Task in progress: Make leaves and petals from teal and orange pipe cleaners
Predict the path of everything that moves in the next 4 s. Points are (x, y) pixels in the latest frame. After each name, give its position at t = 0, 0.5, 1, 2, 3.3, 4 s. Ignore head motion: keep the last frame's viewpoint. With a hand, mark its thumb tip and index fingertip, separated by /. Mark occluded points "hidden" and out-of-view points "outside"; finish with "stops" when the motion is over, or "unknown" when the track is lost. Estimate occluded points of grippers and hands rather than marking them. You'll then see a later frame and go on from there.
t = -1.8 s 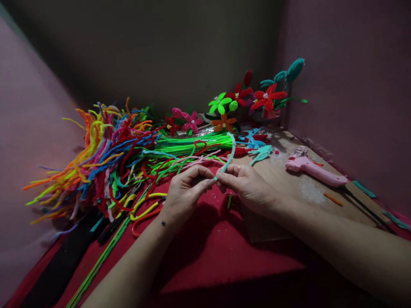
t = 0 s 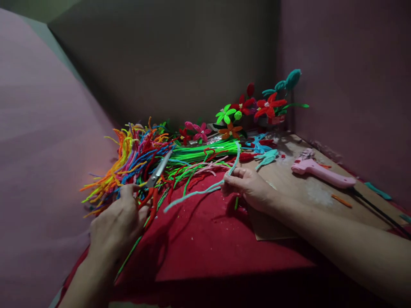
light teal pipe cleaner: (232, 169) (241, 160) (238, 161) (238, 162) (236, 163) (236, 168)
scissors with yellow and red handles: (152, 183) (178, 190) (208, 197) (209, 196) (208, 197) (166, 210)

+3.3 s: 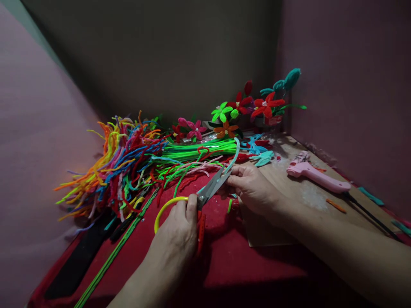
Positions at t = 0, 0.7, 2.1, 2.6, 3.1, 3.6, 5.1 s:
light teal pipe cleaner: (231, 165) (231, 170) (231, 175) (211, 187) (209, 183) (206, 181) (218, 161)
scissors with yellow and red handles: (200, 201) (154, 213) (159, 204) stops
left hand: (192, 215)/(200, 197) (149, 222)/(154, 216) (213, 199)/(219, 202) (192, 167)/(193, 169) (209, 165)/(210, 170) (200, 161)/(201, 168) unknown
right hand: (221, 181)/(222, 184) (221, 180)/(223, 179) (236, 155)/(236, 155) (219, 174)/(212, 178) (212, 185)/(224, 200) (213, 184)/(209, 194) (224, 171)/(221, 179)

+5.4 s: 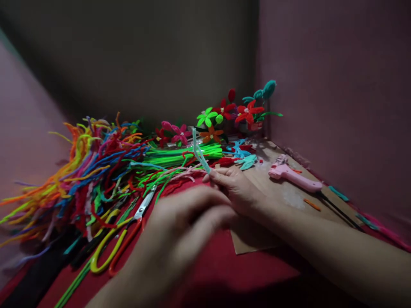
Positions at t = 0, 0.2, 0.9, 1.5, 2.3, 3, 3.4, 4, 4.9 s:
light teal pipe cleaner: (202, 158) (197, 161) (191, 168) (191, 169) (190, 171) (187, 167) (188, 168) (191, 167) (191, 172)
left hand: (203, 200)/(203, 193) (207, 172)/(209, 172) (203, 175)/(200, 182) (199, 174)/(191, 186) (199, 178)/(195, 185) (201, 177)/(194, 187) (198, 177)/(192, 186) (202, 177)/(198, 181) (202, 178)/(194, 182)
right hand: (210, 173)/(208, 183) (206, 178)/(210, 192) (204, 191)/(207, 192) (202, 192)/(202, 198) (203, 189)/(205, 194) (209, 186)/(208, 185) (210, 179)/(208, 183) (203, 190)/(206, 194) (203, 190)/(203, 194)

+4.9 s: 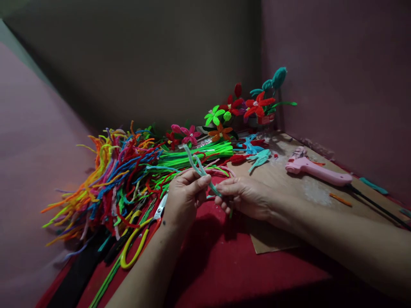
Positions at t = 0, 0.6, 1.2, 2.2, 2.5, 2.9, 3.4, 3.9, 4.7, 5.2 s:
light teal pipe cleaner: (202, 172) (208, 176) (213, 178) (222, 187) (209, 182) (213, 180) (224, 190) (222, 185) (215, 185) (220, 197)
left hand: (213, 177)/(206, 182) (216, 179)/(214, 180) (214, 180)/(214, 182) (216, 193)/(218, 194) (217, 194)/(216, 203) (215, 187)/(212, 196) (217, 190)/(215, 196) (216, 189)/(216, 194) (215, 188)/(213, 197) (217, 196)/(213, 208)
right hand: (215, 190)/(215, 194) (215, 191)/(223, 197) (217, 189)/(224, 194) (218, 196)/(225, 203) (220, 196)/(221, 203) (216, 193)/(220, 199) (217, 197)/(224, 202) (222, 191)/(222, 200) (222, 192)/(223, 201) (218, 187)/(215, 191)

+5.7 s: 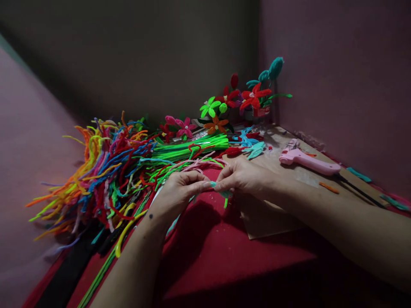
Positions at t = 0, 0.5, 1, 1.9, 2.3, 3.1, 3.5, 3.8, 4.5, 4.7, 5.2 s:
light teal pipe cleaner: (215, 186) (214, 186) (213, 182) (213, 185) (215, 182) (218, 176) (218, 179) (214, 180) (214, 175) (218, 173) (216, 170)
left hand: (214, 184)/(212, 190) (214, 176)/(208, 179) (211, 172)/(207, 180) (209, 172)/(209, 181) (211, 170)/(210, 177) (221, 180)/(221, 193) (225, 185)/(218, 199) (224, 184)/(217, 199) (216, 178)/(218, 191) (214, 178)/(216, 173) (213, 184)/(223, 181)
right hand: (216, 189)/(222, 193) (210, 183)/(213, 192) (212, 191)/(210, 194) (209, 188)/(209, 193) (210, 182)/(215, 188) (214, 168)/(222, 174) (213, 172)/(221, 176) (213, 171)/(220, 177) (213, 171)/(219, 175) (217, 167)/(225, 170) (215, 172)/(223, 176)

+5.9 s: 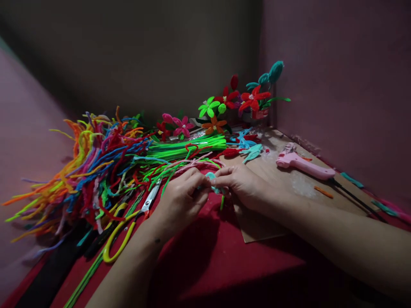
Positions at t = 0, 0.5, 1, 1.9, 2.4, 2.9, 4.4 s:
left hand: (209, 187)/(210, 194) (211, 196)/(215, 196) (214, 196)/(220, 191) (212, 182)/(208, 173) (220, 186)/(212, 177) (222, 190)/(212, 175) (216, 182)/(218, 187)
right hand: (210, 185)/(218, 188) (215, 188)/(219, 192) (215, 185)/(221, 189) (212, 179)/(220, 183) (211, 180)/(217, 185) (212, 177)/(215, 180) (213, 167)/(218, 176)

